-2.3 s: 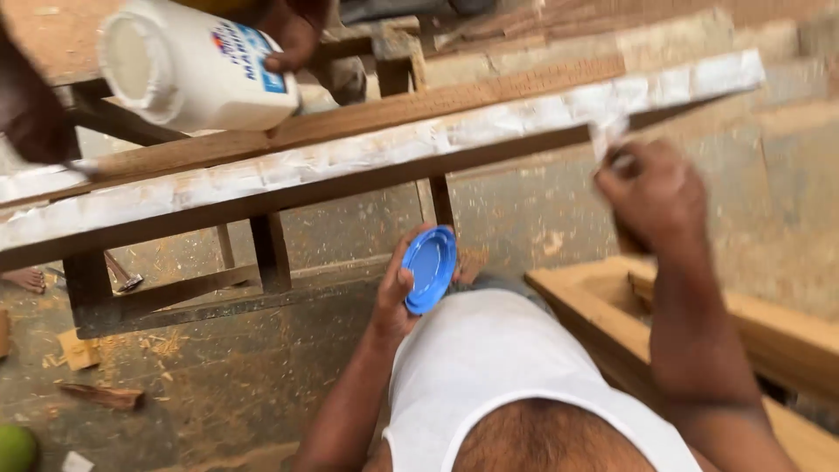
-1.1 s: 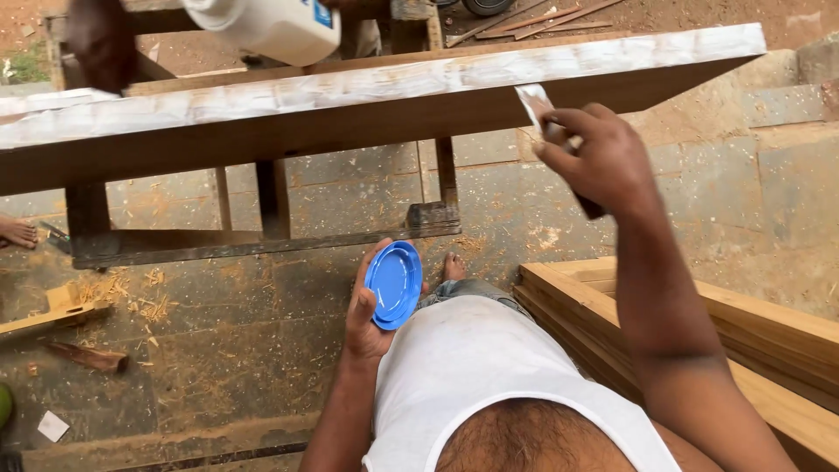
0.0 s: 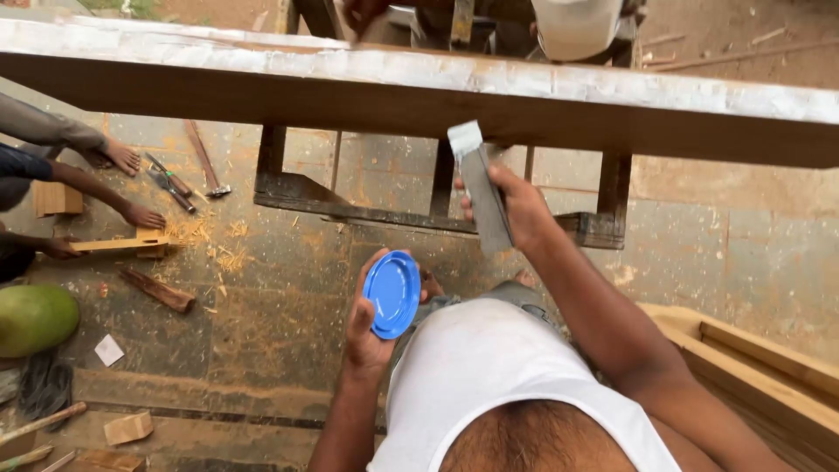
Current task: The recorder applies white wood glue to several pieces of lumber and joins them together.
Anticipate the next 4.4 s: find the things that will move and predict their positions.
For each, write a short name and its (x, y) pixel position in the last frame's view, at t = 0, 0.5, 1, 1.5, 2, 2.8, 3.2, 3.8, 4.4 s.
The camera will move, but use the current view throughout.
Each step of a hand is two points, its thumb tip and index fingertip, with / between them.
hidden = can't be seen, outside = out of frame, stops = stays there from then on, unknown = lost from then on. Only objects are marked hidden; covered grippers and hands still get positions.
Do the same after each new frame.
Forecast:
blue plastic lid: (392, 294) (383, 283) (387, 284) (386, 282) (378, 286) (269, 329) (229, 314) (186, 310) (177, 326)
flat metal glue scraper: (480, 186) (479, 159) (528, 64) (583, 46) (561, 42) (336, 162) (403, 180) (308, 188) (293, 197)
left hand: (367, 305)/(386, 248) (354, 298)/(377, 241) (357, 295)/(381, 239) (359, 293)/(383, 239) (350, 299)/(373, 242) (229, 352)/(260, 283) (181, 331)/(226, 271) (135, 330)/(196, 267) (130, 344)/(183, 281)
right hand: (495, 162)/(480, 149) (467, 159)/(477, 131) (522, 93)/(519, 63) (596, 70)/(585, 50) (557, 81)/(560, 66) (337, 162)/(326, 147) (395, 181)/(404, 146) (301, 202)/(311, 162) (294, 175)/(292, 165)

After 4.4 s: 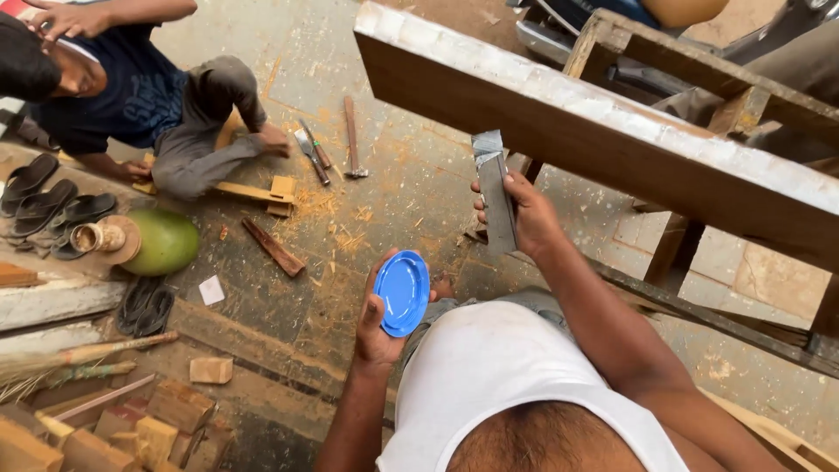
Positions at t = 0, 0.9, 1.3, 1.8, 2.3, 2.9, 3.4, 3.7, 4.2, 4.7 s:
blue plastic lid: (401, 294) (546, 255) (636, 305) (553, 273) (491, 232) (318, 171) (319, 183) (314, 181) (303, 218) (254, 203)
flat metal glue scraper: (494, 191) (636, 272) (786, 371) outside outside (796, 188) (800, 212) (802, 228) (760, 277) (752, 218)
wide wooden plank: (669, 168) (669, 168) (669, 168) (669, 168) (669, 168) (588, 171) (579, 217) (580, 215) (568, 257) (526, 219)
left hand: (375, 302)/(396, 249) (515, 238)/(556, 226) (615, 276)/(642, 270) (536, 249)/(555, 248) (460, 215)/(476, 210) (312, 197)/(341, 166) (331, 183)/(345, 156) (333, 176)/(345, 156) (310, 189)/(322, 168) (294, 198)/(310, 179)
right hand: (512, 172)/(498, 161) (623, 296)/(640, 270) (790, 381)/(790, 349) outside outside (780, 215)/(810, 203) unknown

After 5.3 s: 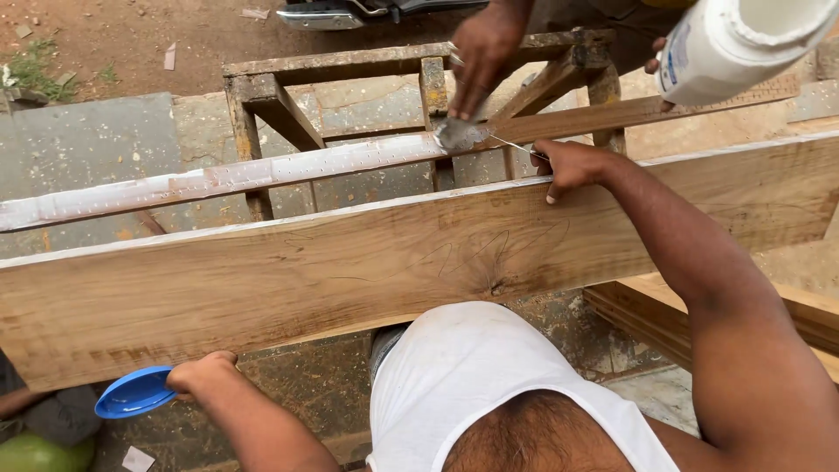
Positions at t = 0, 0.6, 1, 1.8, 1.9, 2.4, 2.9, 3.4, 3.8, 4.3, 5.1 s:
blue plastic lid: (136, 392) (95, 391) (90, 328) (281, 229) (273, 228) (294, 227) (311, 222) (323, 211) (320, 226) (303, 294) (329, 384)
flat metal glue scraper: (524, 151) (523, 181) (461, 157) (636, 68) (706, 56) outside (823, 27) (725, 114) (602, 118) (471, 115) (357, 82)
wide wooden plank: (426, 252) (442, 222) (78, 359) stops
left hand: (181, 377)/(186, 368) (115, 411)/(149, 374) (97, 358)/(116, 328) (265, 233)/(267, 255) (257, 230)/(254, 254) (277, 230)/(270, 251) (296, 223)/(290, 248) (311, 212)/(303, 234) (304, 237)/(295, 239) (292, 318)/(291, 282) (299, 433)/(311, 374)
right hand: (549, 201)/(539, 162) (516, 192)/(519, 179) (455, 159)/(461, 140) (613, 130)/(625, 85) (752, 76)/(768, 51) (691, 2)/outside outside (786, 145)/(789, 140) (599, 179)/(597, 131) (493, 130)/(480, 107) (397, 88)/(371, 81)

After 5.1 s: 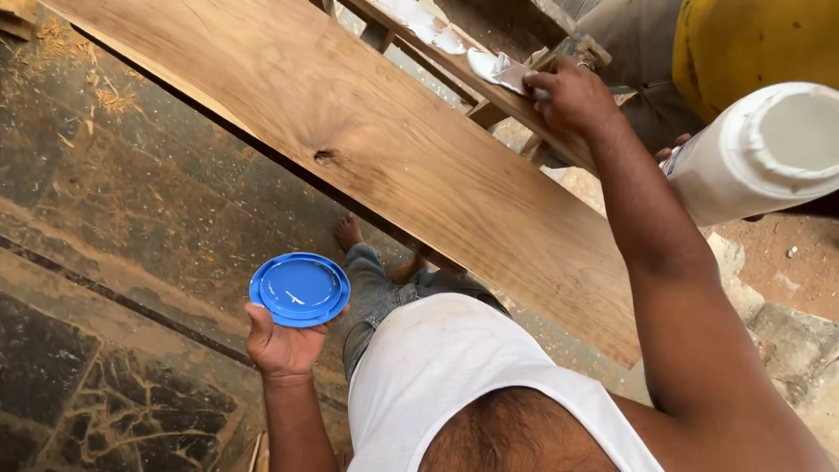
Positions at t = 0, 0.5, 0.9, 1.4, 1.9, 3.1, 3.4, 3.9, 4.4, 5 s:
blue plastic lid: (300, 290) (309, 292) (315, 290) (325, 296) (334, 291) (351, 294) (350, 291) (357, 295) (355, 293) (342, 303)
flat metal glue scraper: (516, 77) (505, 81) (522, 89) (494, 90) (507, 99) (526, 87) (542, 138) (516, 161) (545, 89) (471, 99)
left hand: (246, 312)/(285, 267) (256, 313)/(296, 268) (260, 309)/(301, 264) (256, 312)/(312, 267) (264, 304)/(324, 265) (283, 305)/(342, 269) (282, 301)/(341, 266) (289, 298)/(349, 265) (286, 304)/(347, 269) (274, 316)/(334, 277)
right hand: (539, 112)/(526, 87) (524, 95)/(518, 82) (542, 110)/(532, 93) (503, 106)/(509, 93) (530, 112)/(524, 104) (534, 97)/(523, 88) (549, 151)/(541, 153) (529, 160)/(538, 170) (555, 114)/(553, 98) (479, 103)/(482, 95)

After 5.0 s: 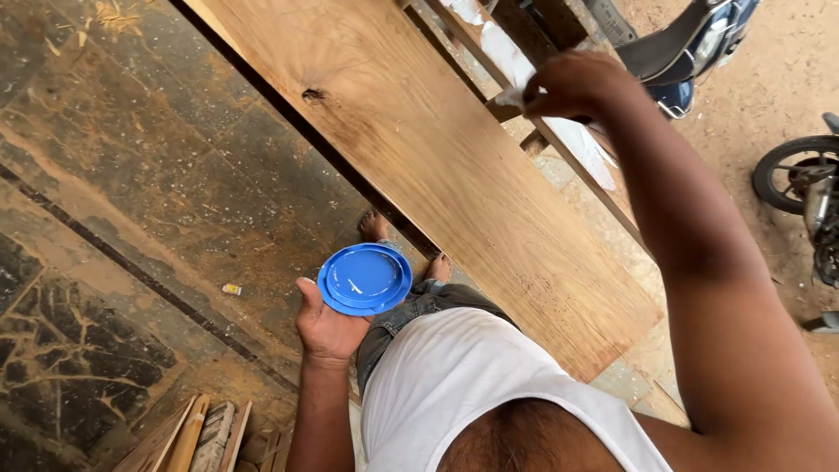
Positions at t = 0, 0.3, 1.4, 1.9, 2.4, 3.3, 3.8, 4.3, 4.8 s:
blue plastic lid: (364, 279) (372, 271) (400, 274) (411, 275) (415, 271) (422, 272) (425, 273) (433, 274) (436, 267)
flat metal glue scraper: (522, 98) (594, 131) (581, 131) (586, 133) (588, 192) (633, 182) (655, 226) (588, 221) (634, 204)
left hand: (297, 281)/(358, 252) (306, 269)/(369, 243) (336, 265)/(396, 245) (346, 266)/(406, 248) (353, 262)/(411, 244) (362, 256)/(419, 244) (368, 252)/(424, 242) (381, 250)/(433, 242) (384, 245)/(436, 240)
right hand: (531, 104)/(532, 97) (605, 138)/(595, 126) (599, 148)/(588, 132) (614, 151)/(588, 143) (587, 203)/(588, 197) (651, 204)/(637, 188) (661, 238)/(643, 224) (573, 218)/(584, 212) (649, 229)/(629, 206)

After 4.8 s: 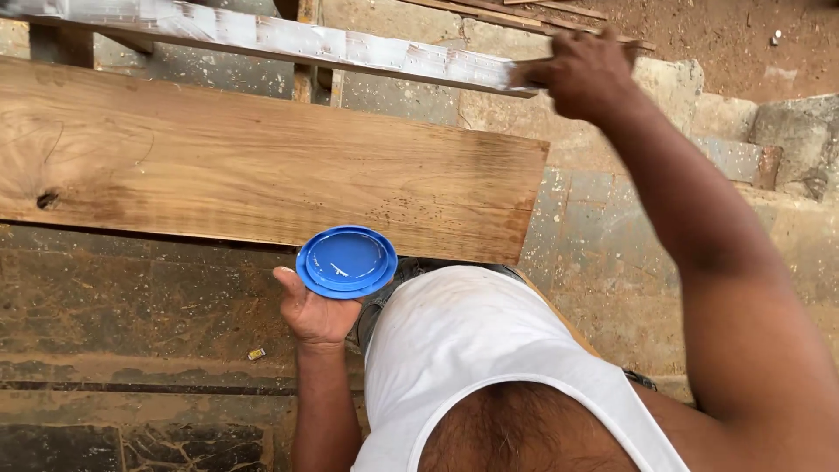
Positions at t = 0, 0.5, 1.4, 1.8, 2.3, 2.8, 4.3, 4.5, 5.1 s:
blue plastic lid: (346, 261) (351, 258) (355, 256) (358, 259) (352, 265) (350, 261) (317, 257) (306, 260) (213, 225)
flat metal glue scraper: (531, 73) (550, 78) (535, 129) (499, 135) (534, 157) (485, 147) (418, 103) (420, 119) (386, 95)
left hand: (275, 273)/(336, 235) (277, 267)/(338, 232) (284, 259)/(344, 228) (284, 261)/(345, 228) (282, 259)/(343, 227) (279, 257)/(341, 227) (239, 265)/(307, 228) (228, 264)/(295, 226) (124, 217)/(212, 195)
right hand: (559, 89)/(528, 78) (559, 98)/(546, 89) (521, 143)/(533, 127) (493, 146)/(506, 136) (524, 157)/(537, 145) (475, 138)/(490, 127) (405, 111)/(424, 99) (409, 114)/(427, 104) (373, 102)/(392, 95)

